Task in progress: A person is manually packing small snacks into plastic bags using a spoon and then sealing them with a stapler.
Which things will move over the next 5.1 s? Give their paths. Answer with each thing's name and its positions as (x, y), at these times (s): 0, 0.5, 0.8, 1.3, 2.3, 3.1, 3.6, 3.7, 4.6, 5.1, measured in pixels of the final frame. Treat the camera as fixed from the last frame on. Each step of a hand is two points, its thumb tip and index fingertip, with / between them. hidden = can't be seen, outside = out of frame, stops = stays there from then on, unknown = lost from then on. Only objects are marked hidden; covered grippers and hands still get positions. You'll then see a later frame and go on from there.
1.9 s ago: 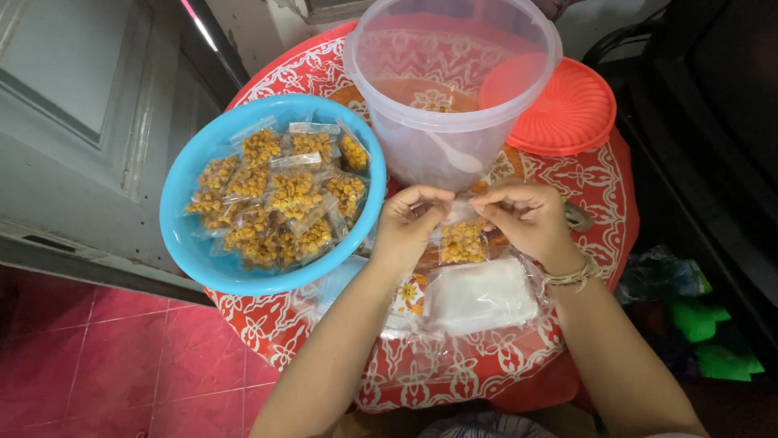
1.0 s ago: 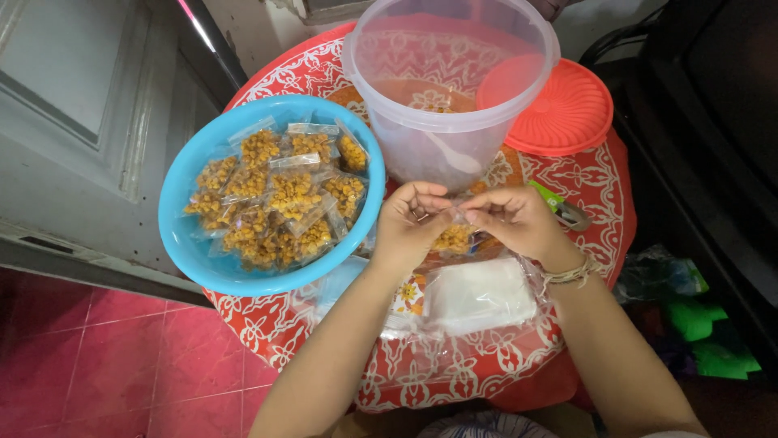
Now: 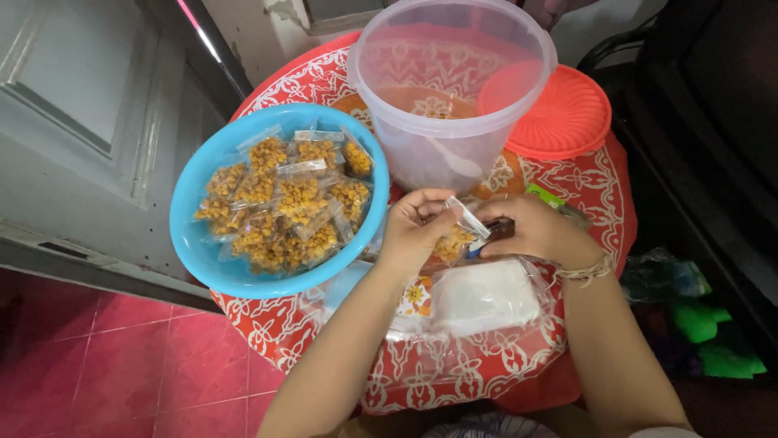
small clear plastic snack bag: (457, 234) (455, 234) (457, 238) (447, 229) (442, 214) (435, 207) (442, 208) (441, 207) (458, 209) (464, 202)
blue and silver stapler: (491, 235) (514, 227) (504, 208) (491, 192) (478, 206) (474, 217) (475, 218) (474, 215) (489, 239) (489, 239)
left hand: (460, 213)/(453, 194) (460, 212)/(448, 196) (464, 219)/(448, 195) (462, 218)/(444, 192) (466, 231)/(448, 195) (460, 216)/(449, 203) (467, 216)/(457, 206) (464, 206)/(456, 200) (460, 212)/(447, 203) (464, 202)/(453, 198)
right hand: (476, 258)/(467, 223) (521, 240)/(509, 215) (522, 202)/(492, 176) (452, 209)/(459, 201) (488, 175)/(478, 207) (477, 189)/(474, 213) (479, 183)/(484, 218) (482, 181)/(489, 215) (487, 187)/(472, 191) (473, 189)/(476, 196)

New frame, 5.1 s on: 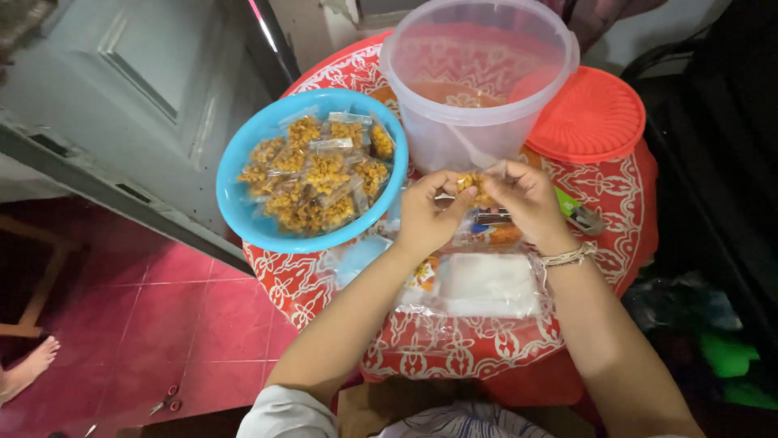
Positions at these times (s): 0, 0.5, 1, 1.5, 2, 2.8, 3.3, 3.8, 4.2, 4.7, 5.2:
small clear plastic snack bag: (474, 189) (488, 175) (397, 190) (323, 191) stops
small clear plastic snack bag: hidden hidden hidden hidden (458, 213) (457, 213) (452, 188) (458, 199) (449, 198) (463, 201) (469, 207)
left hand: (473, 188)/(464, 184) (477, 178)/(466, 140) (386, 206)/(394, 192) (342, 223)/(353, 197) (453, 218)/(430, 201) (449, 195)/(439, 193) (450, 188)/(448, 171) (458, 195)/(451, 194) (446, 185)/(443, 194) (466, 200)/(432, 167) (476, 212)/(469, 204)
right hand: (483, 177)/(486, 184) (491, 174)/(497, 177) (507, 182)/(478, 182) (472, 191)/(472, 184) (483, 213)/(475, 195) (477, 203)/(476, 195) (471, 196)/(473, 193) (475, 207)/(480, 157) (471, 221)/(474, 161) (490, 192)/(489, 166) (488, 203)/(483, 169)

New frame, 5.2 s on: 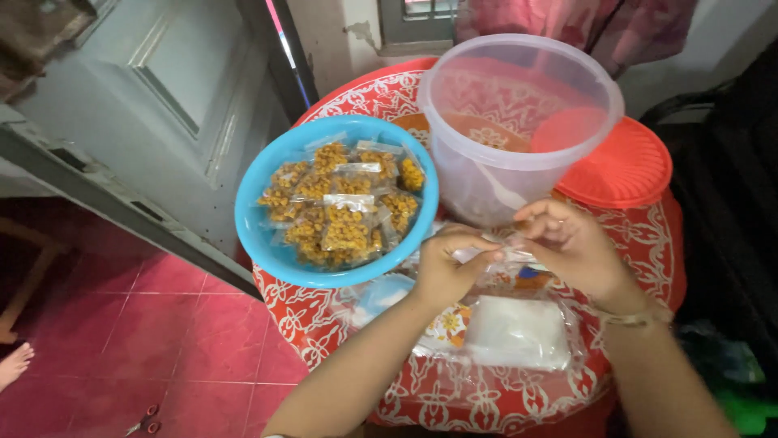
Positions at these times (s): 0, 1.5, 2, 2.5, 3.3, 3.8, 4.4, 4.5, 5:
white plastic spoon: (501, 190) (490, 186) (485, 198) (505, 135) (597, 186) (572, 224) (567, 223) (554, 227) (537, 209)
left hand: (506, 256)/(500, 247) (491, 235)/(490, 235) (497, 241)/(496, 239) (493, 240)/(492, 237) (490, 251)/(489, 242) (495, 255)/(497, 247) (491, 250)/(496, 242) (492, 252)/(497, 243) (493, 257)/(500, 226)
right hand: (519, 246)/(516, 212) (501, 150)/(499, 150) (490, 162)/(486, 164) (525, 119)/(515, 122) (659, 176)/(648, 168) (622, 218)/(615, 215) (613, 212)/(600, 209) (591, 217)/(590, 217) (585, 191)/(590, 207)

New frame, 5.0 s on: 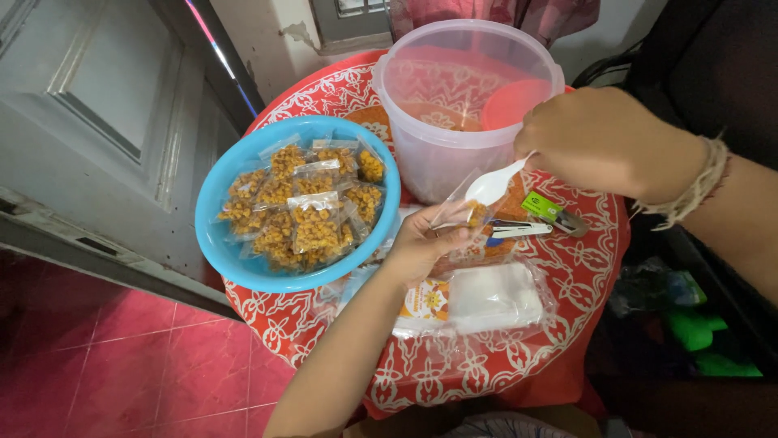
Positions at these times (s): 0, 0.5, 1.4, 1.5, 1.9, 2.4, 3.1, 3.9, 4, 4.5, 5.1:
small clear plastic snack bag: (463, 213) (458, 210) (438, 202) (441, 203) (453, 201) (460, 213) (461, 217) (426, 202) (425, 202) (429, 202) (422, 201)
white plastic spoon: (500, 179) (494, 65) (460, 146) (469, 118) (500, 80) (513, 160) (487, 176) (465, 174) (467, 176) (467, 138) (457, 152)
left hand: (466, 232)/(468, 202) (453, 229)/(451, 197) (442, 224)/(432, 190) (445, 223)/(433, 189) (452, 229)/(448, 197) (457, 241)/(457, 204) (466, 240)/(464, 203) (445, 210)/(431, 201) (446, 211)/(434, 199) (450, 214)/(438, 196) (441, 211)/(426, 195)
right hand: (541, 153)/(548, 168) (546, 72)/(543, 85) (492, 113)/(480, 118) (504, 94)/(490, 99) (552, 62)/(535, 64) (566, 124)/(549, 126) (549, 127)/(546, 144) (488, 135)/(476, 146) (489, 134)/(481, 146) (509, 103)/(495, 108) (488, 116)/(471, 127)

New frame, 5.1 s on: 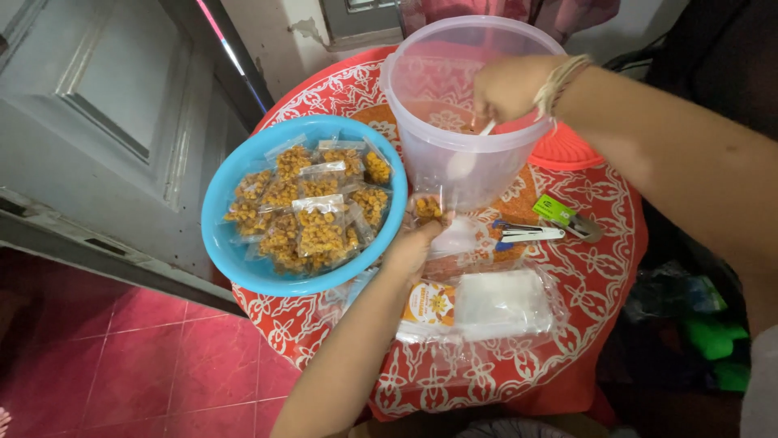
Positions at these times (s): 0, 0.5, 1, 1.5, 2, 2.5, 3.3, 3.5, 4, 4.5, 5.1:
small clear plastic snack bag: (432, 204) (435, 206) (444, 211) (451, 207) (463, 216) (470, 226) (473, 216) (472, 217) (470, 218) (464, 222) (460, 220)
white plastic spoon: (469, 153) (469, 158) (501, 86) (520, 64) (531, 143) (496, 189) (517, 170) (515, 183) (502, 181) (513, 161) (513, 95)
left hand: (451, 215)/(436, 198) (455, 217)/(442, 205) (458, 228)/(450, 209) (464, 230)/(458, 196) (469, 241)/(470, 203) (475, 247)/(476, 206) (472, 242)/(474, 203) (472, 243)/(473, 205) (475, 242)/(474, 205) (472, 242)/(474, 205) (464, 225)/(464, 211)
right hand: (502, 117)/(484, 128) (503, 116)/(484, 128) (556, 68)/(534, 74) (588, 45)/(561, 49) (601, 105)/(569, 108) (551, 145)/(514, 174) (565, 142)/(548, 160) (563, 145)/(541, 166) (557, 139)/(533, 166) (577, 114)/(550, 125) (572, 66)/(547, 73)

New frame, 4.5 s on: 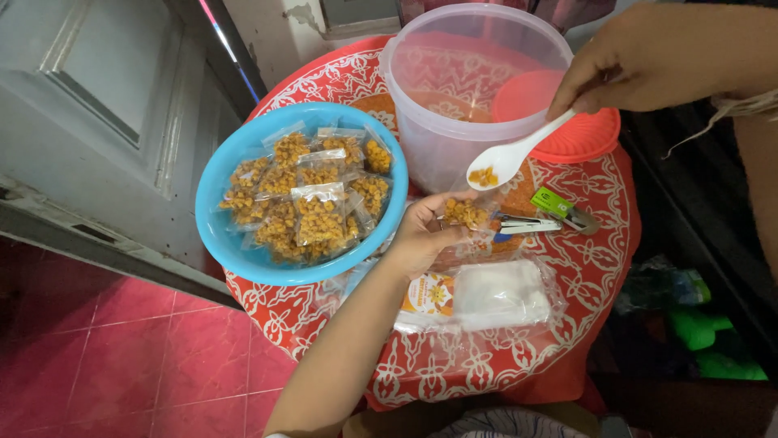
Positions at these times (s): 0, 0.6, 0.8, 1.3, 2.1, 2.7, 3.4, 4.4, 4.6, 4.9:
small clear plastic snack bag: (466, 213) (461, 211) (460, 212) (464, 214) (471, 224) (473, 225) (481, 230) (479, 225) stops
white plastic spoon: (514, 153) (515, 85) (509, 104) (462, 161) stops
left hand: (474, 233)/(476, 196) (465, 216)/(466, 202) (461, 211)/(460, 203) (462, 210)/(455, 204) (465, 205)/(461, 206) (457, 199)/(456, 191) (458, 201)/(463, 192) (458, 202)/(457, 191) (456, 204)/(459, 192) (453, 202)/(463, 193)
right hand: (584, 104)/(556, 115) (580, 55)/(554, 63) (574, 66)/(552, 74) (506, 192)/(503, 185) (479, 205)/(479, 200) (474, 196)/(475, 190) (483, 195)/(478, 189) (484, 204)/(483, 192) stops

